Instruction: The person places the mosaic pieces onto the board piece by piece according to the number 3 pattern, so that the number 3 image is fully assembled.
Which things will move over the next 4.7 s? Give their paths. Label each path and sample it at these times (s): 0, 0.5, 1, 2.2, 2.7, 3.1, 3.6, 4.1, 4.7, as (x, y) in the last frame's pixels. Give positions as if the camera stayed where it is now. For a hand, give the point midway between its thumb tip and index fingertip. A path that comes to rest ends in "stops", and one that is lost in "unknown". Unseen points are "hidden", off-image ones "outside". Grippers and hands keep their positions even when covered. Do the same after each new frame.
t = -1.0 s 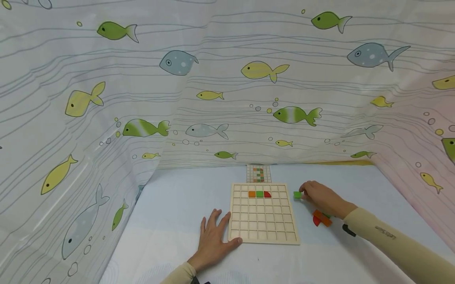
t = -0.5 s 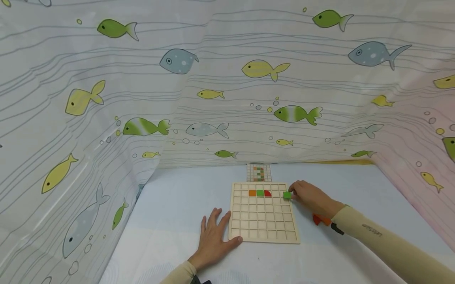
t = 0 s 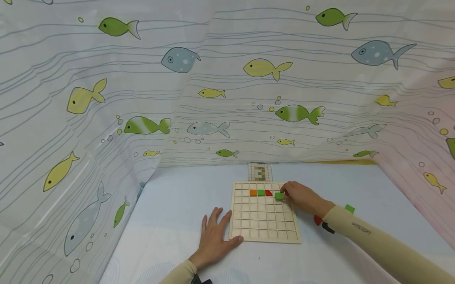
green square tile: (279, 196) (274, 198) (271, 199) stops
right hand: (279, 197) (274, 198) stops

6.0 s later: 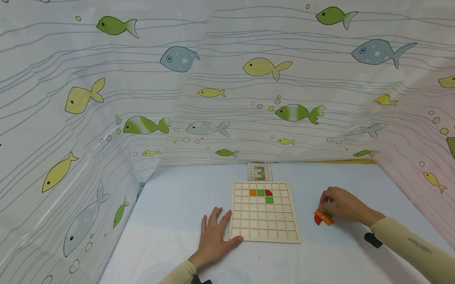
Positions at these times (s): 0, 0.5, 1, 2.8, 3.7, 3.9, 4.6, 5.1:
orange square tile: (319, 213) (319, 213) (319, 213) (314, 209) (301, 201) (297, 201) (280, 200) (273, 206)
right hand: (317, 209) (320, 216) (318, 218) (315, 212) (302, 203) (297, 202) (281, 203) (273, 207)

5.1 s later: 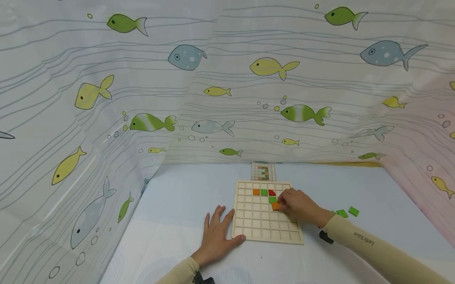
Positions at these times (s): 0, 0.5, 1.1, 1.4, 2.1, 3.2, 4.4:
right hand: (276, 207) (275, 209) (274, 209) (273, 210) (273, 211) (272, 212) (321, 210)

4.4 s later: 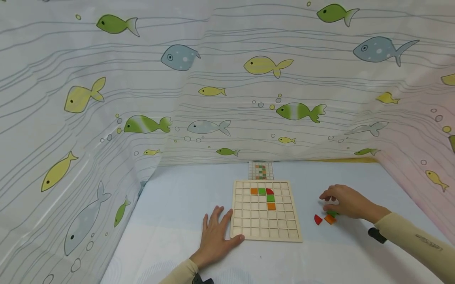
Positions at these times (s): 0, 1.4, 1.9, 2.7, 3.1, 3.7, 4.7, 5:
green square tile: (339, 210) (339, 210) (339, 210) (338, 208) (336, 206) (321, 200) (296, 198) (290, 197)
right hand: (319, 208) (337, 215) (338, 214) (339, 211) (338, 209) (323, 204) (297, 199) (291, 199)

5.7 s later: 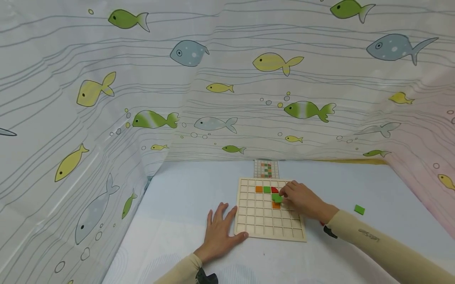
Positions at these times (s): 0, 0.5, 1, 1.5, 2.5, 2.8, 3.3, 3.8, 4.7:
green square tile: (278, 199) (269, 204) stops
right hand: (279, 200) (269, 205) (267, 206) (268, 206) (267, 207) (269, 204) (293, 198) (323, 200) (357, 213)

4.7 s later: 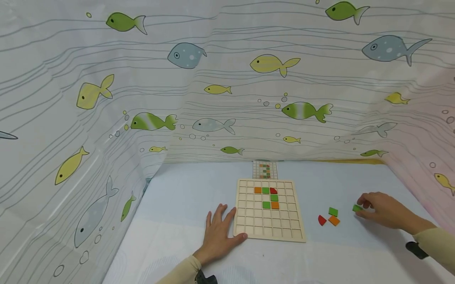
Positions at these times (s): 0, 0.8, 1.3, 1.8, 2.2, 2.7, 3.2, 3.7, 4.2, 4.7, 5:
green square tile: (358, 209) (357, 209) (357, 209) (358, 208) (358, 208) (352, 205) (338, 203) (320, 202) (305, 201) (291, 205) (283, 209)
right hand: (355, 212) (357, 214) (357, 212) (359, 211) (360, 209) (354, 206) (339, 206) (321, 205) (305, 203) (291, 207) (282, 211)

